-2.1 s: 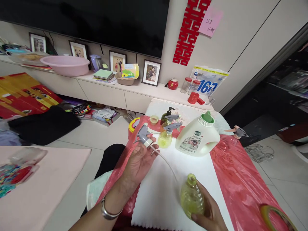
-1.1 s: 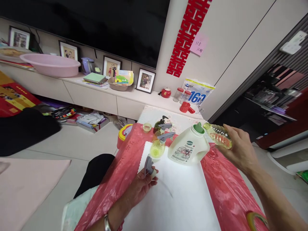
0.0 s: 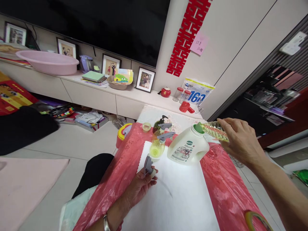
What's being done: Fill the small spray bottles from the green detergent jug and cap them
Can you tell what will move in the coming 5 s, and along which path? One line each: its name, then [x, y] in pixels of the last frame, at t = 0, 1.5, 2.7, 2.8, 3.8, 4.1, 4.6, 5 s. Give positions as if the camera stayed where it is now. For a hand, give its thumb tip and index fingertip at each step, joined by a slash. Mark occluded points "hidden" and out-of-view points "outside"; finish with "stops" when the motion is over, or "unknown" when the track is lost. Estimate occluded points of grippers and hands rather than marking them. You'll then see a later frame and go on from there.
ribbed yellow clear bottle: [216, 131] [217, 123] [208, 176] [202, 184] [173, 195] [171, 196] [170, 198] [168, 201]
grey spray head with pale trigger: [149, 167] [149, 167] [143, 162] [141, 161] [153, 169] stops
left hand: [152, 175]/[153, 168] [152, 175]/[153, 169] [148, 170]/[147, 164] [146, 167]/[145, 162] [159, 181]/[158, 171] [159, 183]/[159, 173] stops
right hand: [226, 137]/[219, 121] [232, 124]/[216, 115] [208, 181]/[209, 162] [203, 190]/[204, 171] [174, 204]/[177, 180] [170, 205]/[175, 182] [168, 206]/[174, 183] [164, 209]/[171, 184]

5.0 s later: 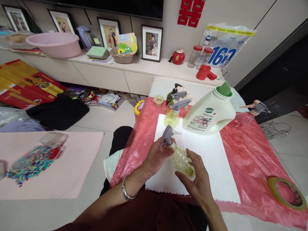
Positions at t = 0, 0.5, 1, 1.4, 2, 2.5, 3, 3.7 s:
ribbed yellow clear bottle: [183, 162] [181, 163] [179, 165] [178, 166] [176, 166] [177, 165] [177, 166] [180, 174]
grey spray head with pale trigger: [168, 136] [173, 136] [168, 139] [165, 139] [170, 138] [172, 136] [173, 136] [182, 146]
left hand: [175, 148]/[173, 142] [173, 147]/[172, 142] [172, 147]/[174, 139] [174, 150]/[174, 140] [175, 152]/[177, 144] [174, 148]/[176, 142] [176, 151]/[178, 143] [179, 160]/[182, 147]
right hand: [179, 168]/[186, 150] [178, 169]/[185, 150] [177, 173]/[183, 152] [177, 176]/[181, 152] [176, 176]/[179, 152] [175, 173]/[181, 152] [175, 175]/[181, 152] [184, 185]/[181, 157]

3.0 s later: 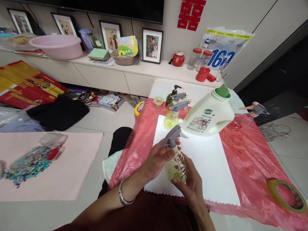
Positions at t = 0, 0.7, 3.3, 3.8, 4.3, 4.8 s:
ribbed yellow clear bottle: [176, 167] [179, 176] hidden [190, 102] stops
grey spray head with pale trigger: [172, 137] [182, 147] hidden [194, 92] stops
pink clear bottle: [245, 121] [245, 121] hidden hidden [243, 122] [249, 126]
grey spray head with pink trigger: [257, 110] [257, 110] [257, 110] [257, 110] [258, 109] [272, 114]
left hand: [175, 152]/[177, 144] [178, 160]/[181, 148] [164, 150]/[170, 146] [165, 149]/[172, 145] stops
right hand: [174, 176]/[180, 153] [183, 186]/[180, 158] unknown

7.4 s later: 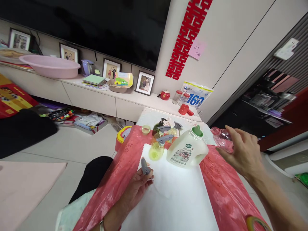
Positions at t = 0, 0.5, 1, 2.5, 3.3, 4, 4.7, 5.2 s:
pink clear bottle: [224, 140] [214, 132] [214, 128] [220, 120] [220, 121] [211, 173] [179, 203] [167, 206]
grey spray head with pink trigger: [146, 167] [145, 167] [145, 168] [144, 169] [145, 169] [142, 169] [143, 170] [154, 182]
left hand: [149, 174]/[149, 170] [150, 175]/[149, 170] [150, 175]/[150, 169] [150, 176]/[149, 171] [150, 176]/[150, 171] [147, 174]/[147, 169] [143, 173]/[142, 165] [157, 191]/[156, 180]
right hand: [223, 144]/[226, 128] [218, 137]/[214, 123] [223, 131]/[211, 122] [220, 124]/[207, 121] [218, 124]/[206, 122] [211, 179]/[210, 158] [183, 213]/[179, 187] [164, 213]/[169, 184]

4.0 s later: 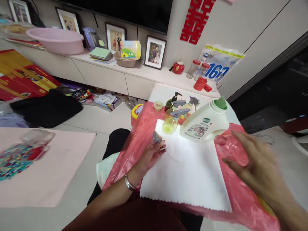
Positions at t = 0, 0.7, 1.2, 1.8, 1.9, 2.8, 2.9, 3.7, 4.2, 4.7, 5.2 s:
pink clear bottle: [232, 148] [192, 169] [180, 169] [176, 170] [176, 169] [178, 171] [178, 171] [179, 173] [180, 172] [179, 174] [180, 175]
grey spray head with pink trigger: [158, 138] [154, 135] [166, 147] [170, 147] [172, 146] [178, 148] [178, 149] [185, 156] [176, 158] [182, 159] [181, 161]
left hand: [162, 144]/[161, 140] [158, 142]/[157, 136] [173, 158]/[171, 149] [172, 157]/[173, 151] [173, 156]/[175, 151] [181, 160]/[179, 153] [181, 160]/[178, 153] [183, 163]/[182, 155] [180, 163]/[180, 152] [185, 165]/[181, 156] [183, 166]/[183, 158]
right hand: [230, 152]/[234, 133] [194, 176]/[192, 156] [178, 174]/[183, 154] [171, 174]/[178, 152] [170, 174]/[178, 152] [172, 175]/[179, 153] [172, 175]/[180, 154] [172, 176]/[177, 157] [173, 177]/[180, 154] stops

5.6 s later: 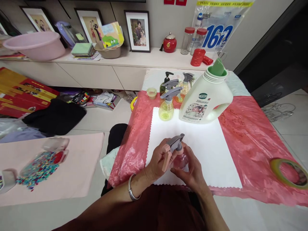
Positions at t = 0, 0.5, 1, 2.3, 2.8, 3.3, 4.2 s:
pink clear bottle: [180, 160] [180, 159] [180, 158] [182, 168] [181, 168] [182, 170] [178, 169]
grey spray head with pink trigger: [174, 144] [174, 145] [172, 141] [182, 156] [182, 156] [182, 157] [176, 151]
left hand: [181, 150]/[181, 148] [183, 153]/[184, 147] [181, 151]/[180, 142] [184, 162]/[185, 153] [185, 160]/[188, 155] [181, 160]/[183, 154] [186, 159]/[183, 143]
right hand: [172, 165]/[179, 142] [173, 165]/[180, 143] [173, 166]/[183, 141] [188, 163]/[185, 153] [191, 163]/[183, 150] [189, 162]/[185, 152] [177, 164]/[185, 148]

